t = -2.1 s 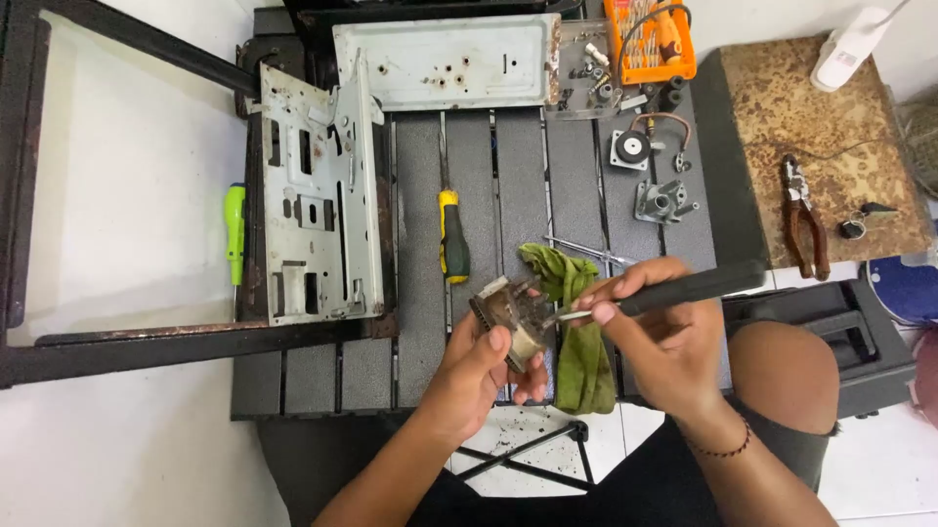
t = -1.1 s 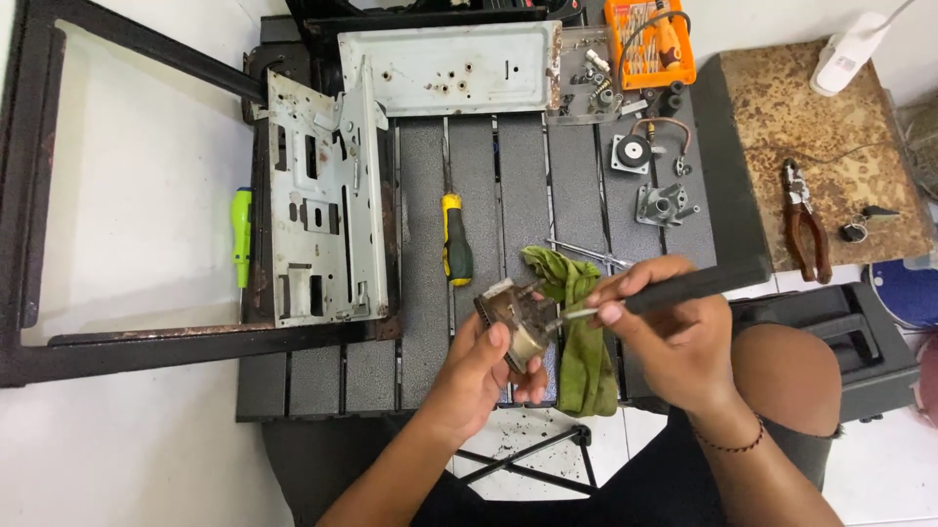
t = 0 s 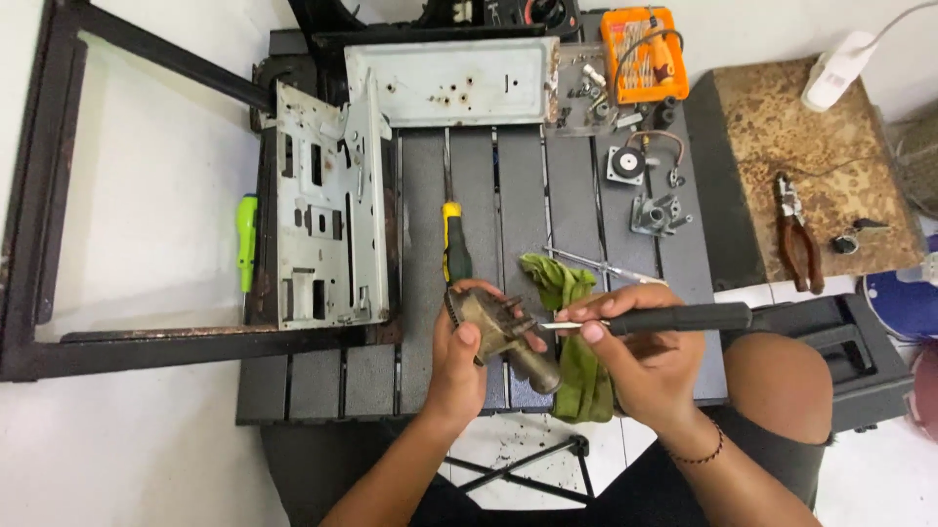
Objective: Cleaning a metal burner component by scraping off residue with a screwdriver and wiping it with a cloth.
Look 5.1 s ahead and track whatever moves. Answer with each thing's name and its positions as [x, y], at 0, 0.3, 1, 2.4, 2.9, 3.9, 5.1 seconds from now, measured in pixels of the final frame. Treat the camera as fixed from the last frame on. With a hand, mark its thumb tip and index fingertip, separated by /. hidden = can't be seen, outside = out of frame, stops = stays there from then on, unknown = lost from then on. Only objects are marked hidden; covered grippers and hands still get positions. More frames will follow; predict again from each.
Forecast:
metal burner: [498, 331] [508, 337] [510, 337] [506, 339] [504, 337] [497, 341] [513, 385]
left hand: [461, 328]/[494, 296] [477, 324]/[518, 305] [482, 325]/[514, 310] [472, 322]/[513, 309] [494, 342]/[505, 310] [467, 345]/[502, 311] [521, 423]/[522, 346]
right hand: [584, 322]/[607, 312] [577, 324]/[600, 314] [584, 331]/[604, 324] [594, 321]/[612, 317] [578, 336]/[596, 323] [598, 319]/[603, 314] [614, 326]/[613, 326]

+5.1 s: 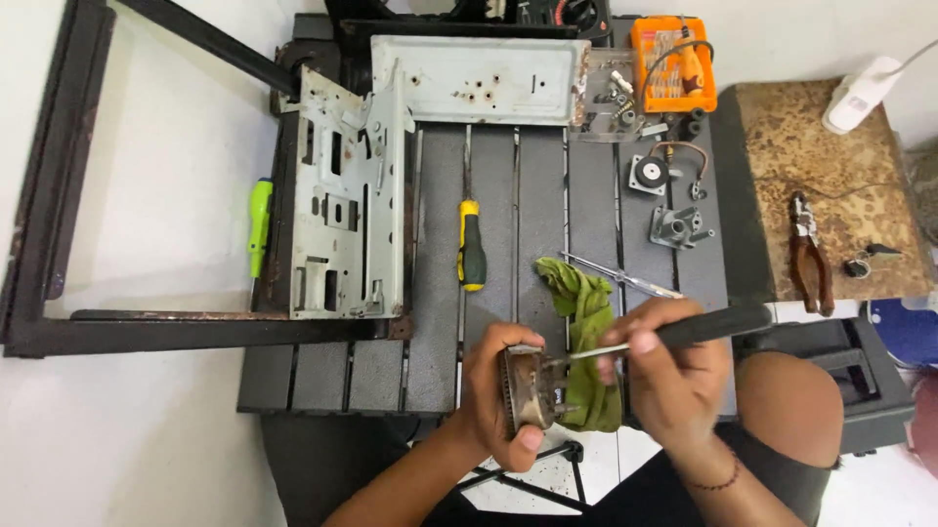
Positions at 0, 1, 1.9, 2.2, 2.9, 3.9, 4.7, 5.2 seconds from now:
metal burner: [531, 389] [537, 394] [529, 378] [522, 371] [522, 369] [527, 376] stops
left hand: [539, 429]/[539, 350] [546, 440]/[544, 348] [536, 416]/[536, 339] [524, 409]/[529, 336] [523, 403]/[528, 330] [532, 411]/[533, 336] stops
right hand: [636, 336]/[634, 336] [624, 325]/[623, 328] [622, 352]/[619, 346] [621, 341]/[615, 336] [614, 349]/[609, 343] [647, 331]/[638, 326] [626, 330]/[621, 328] [617, 349]/[615, 346]

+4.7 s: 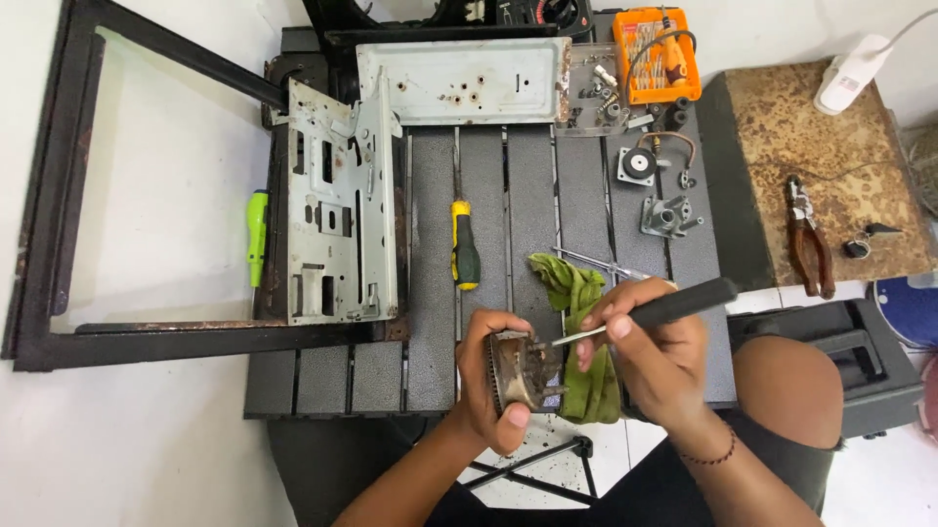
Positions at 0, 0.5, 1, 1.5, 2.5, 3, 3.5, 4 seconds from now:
metal burner: [519, 372] [519, 371] [517, 367] [512, 359] [512, 359] [507, 355] stops
black-handled screwdriver: [642, 316] [635, 334] [641, 339] [646, 342] [644, 341] [631, 356] stops
left hand: [524, 406]/[526, 333] [524, 405]/[524, 333] [518, 402]/[522, 331] [505, 390]/[516, 325] [505, 391]/[518, 324] [499, 385]/[511, 321] stops
right hand: [613, 322]/[609, 320] [603, 340]/[602, 337] [606, 348]/[602, 340] [612, 349]/[604, 347] [611, 348]/[605, 345] [598, 360]/[589, 355] stops

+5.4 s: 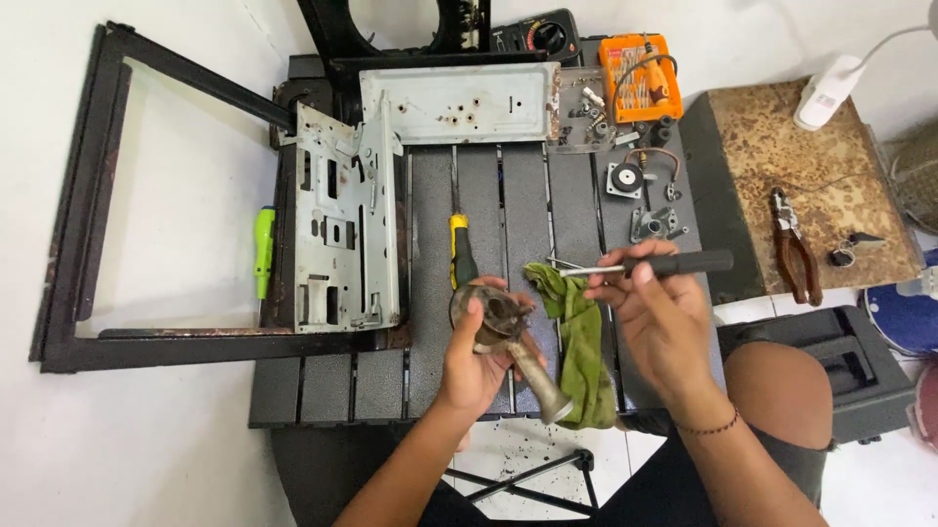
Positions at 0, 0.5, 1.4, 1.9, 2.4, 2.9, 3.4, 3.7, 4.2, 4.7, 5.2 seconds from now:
metal burner: [507, 334] [500, 354] [506, 356] [508, 357] [512, 360] [514, 360] [503, 357] stops
black-handled screwdriver: [646, 265] [617, 347] [591, 360] [590, 358] [593, 346] [594, 334] [601, 355] [601, 358] [593, 365] [585, 377] [598, 366]
left hand: [468, 305]/[501, 290] [486, 324]/[503, 317] [489, 325]/[508, 316] [494, 327]/[513, 318] [499, 333]/[516, 322] [504, 339]/[520, 324] [483, 324]/[504, 315] stops
right hand: [643, 266]/[635, 254] [582, 352]/[585, 342] [548, 362]/[554, 354] [551, 362]/[555, 351] [554, 348]/[558, 343] [555, 342]/[560, 332] [566, 357]/[569, 349] [563, 358]/[566, 353] [553, 366]/[554, 358] [547, 376]/[547, 372] [557, 369]/[561, 365]

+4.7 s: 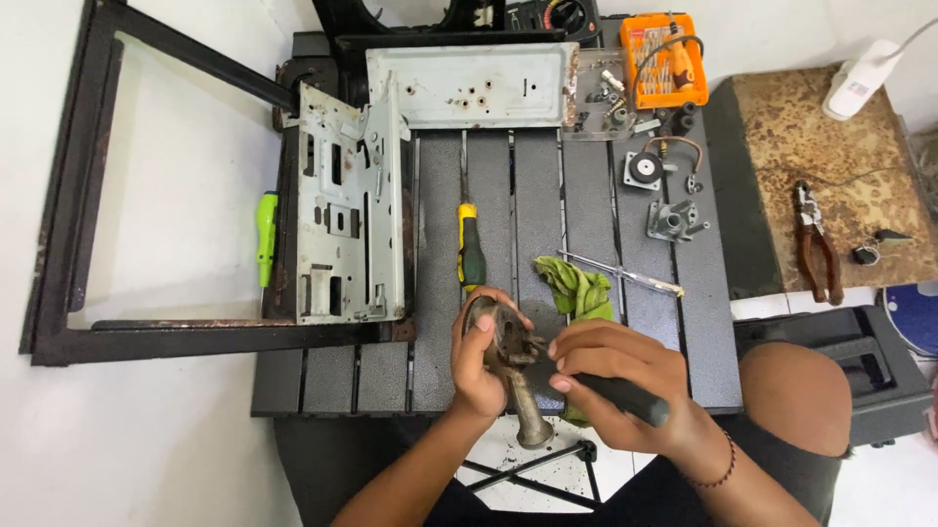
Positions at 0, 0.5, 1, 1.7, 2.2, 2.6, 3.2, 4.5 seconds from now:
black-handled screwdriver: [598, 384] [612, 371] [600, 394] [600, 375] [624, 333] [621, 332] [619, 327] [614, 348]
left hand: [489, 320]/[511, 311] [493, 322]/[512, 311] [484, 317]/[506, 309] [495, 323]/[515, 313] [517, 349]/[526, 325] [520, 346]/[529, 324] [515, 340]/[521, 316] [506, 337]/[518, 317]
right hand: [557, 380]/[558, 376] [569, 373]/[573, 369] [554, 389]/[555, 382] [557, 374]/[559, 371] [586, 341]/[592, 331] [574, 341]/[580, 334] [574, 329]/[585, 326] [571, 352]/[576, 352]

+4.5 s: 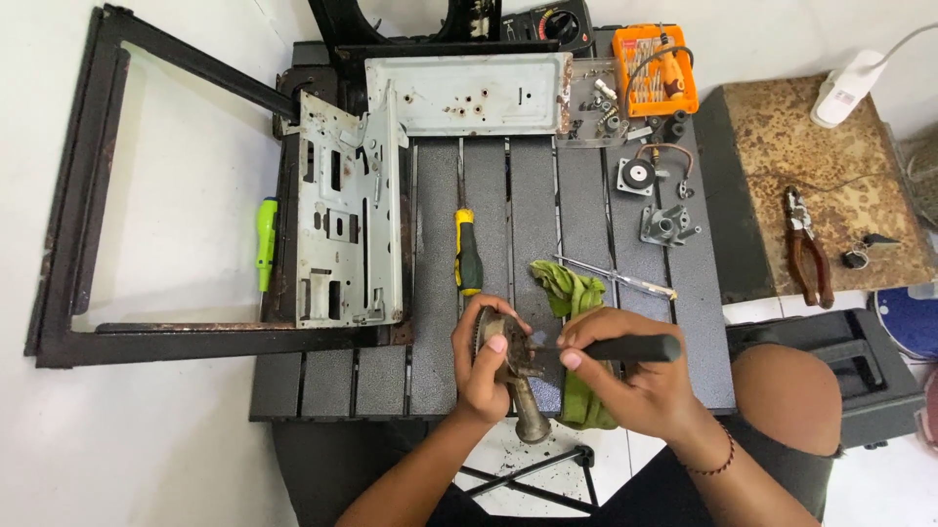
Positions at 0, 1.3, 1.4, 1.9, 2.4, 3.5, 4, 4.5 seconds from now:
metal burner: [514, 360] [515, 359] [514, 359] [505, 333] [507, 342] [501, 355] stops
black-handled screwdriver: [607, 348] [598, 352] [601, 352] [682, 277] [664, 265] [601, 350] [588, 356] [591, 350]
left hand: [502, 338]/[514, 319] [505, 338]/[515, 319] [502, 338]/[514, 319] [485, 332]/[501, 279] [480, 304]/[516, 290] [480, 306]/[488, 305] stops
right hand: [566, 353]/[571, 352] [555, 360]/[559, 357] [558, 362]/[560, 359] [661, 273]/[673, 263] [654, 258]/[661, 250] [565, 348]/[574, 344] [548, 357]/[557, 349] [552, 348]/[561, 343]

